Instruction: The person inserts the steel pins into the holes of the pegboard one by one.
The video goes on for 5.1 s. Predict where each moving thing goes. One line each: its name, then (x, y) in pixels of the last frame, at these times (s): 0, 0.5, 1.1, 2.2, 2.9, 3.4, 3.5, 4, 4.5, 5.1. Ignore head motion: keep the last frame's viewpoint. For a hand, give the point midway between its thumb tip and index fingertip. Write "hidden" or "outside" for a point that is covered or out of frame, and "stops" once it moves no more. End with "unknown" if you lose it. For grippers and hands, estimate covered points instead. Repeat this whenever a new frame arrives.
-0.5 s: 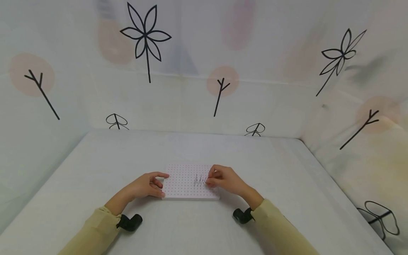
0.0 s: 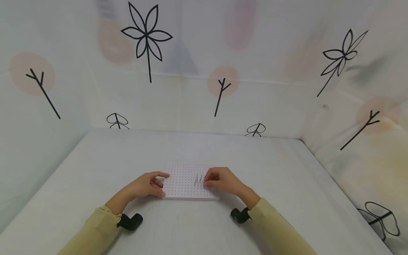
thin steel pin: (234, 189) (234, 189) (234, 189) (234, 189) (234, 189) (235, 189) (235, 189) (236, 184) (232, 181) (225, 183)
right hand: (211, 184) (211, 185) (221, 188) (240, 189) (243, 189) (242, 190) (242, 190) (243, 186) (238, 181) (231, 182)

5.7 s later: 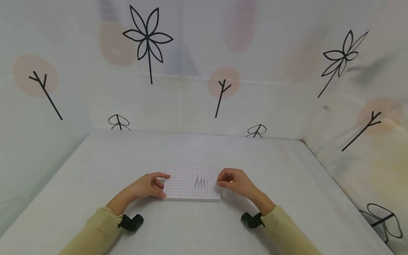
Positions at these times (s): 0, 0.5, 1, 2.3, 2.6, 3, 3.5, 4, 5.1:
thin steel pin: (217, 184) (209, 183) (202, 184) (197, 185) stops
right hand: (223, 184) (215, 186) (207, 188) (202, 187) (203, 188) (204, 188) (208, 188) (218, 191) (241, 192)

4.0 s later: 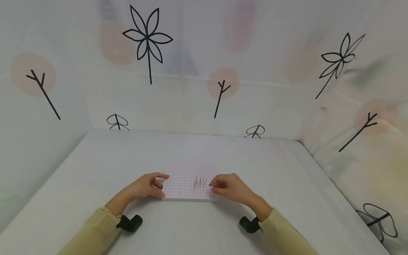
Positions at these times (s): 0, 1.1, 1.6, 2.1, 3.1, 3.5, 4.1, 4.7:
thin steel pin: (240, 189) (240, 189) (240, 189) (236, 192) (229, 186) (217, 187) (204, 186) (198, 185)
right hand: (217, 191) (239, 192) (242, 193) (243, 194) (233, 184) (223, 186) (211, 187) (205, 186)

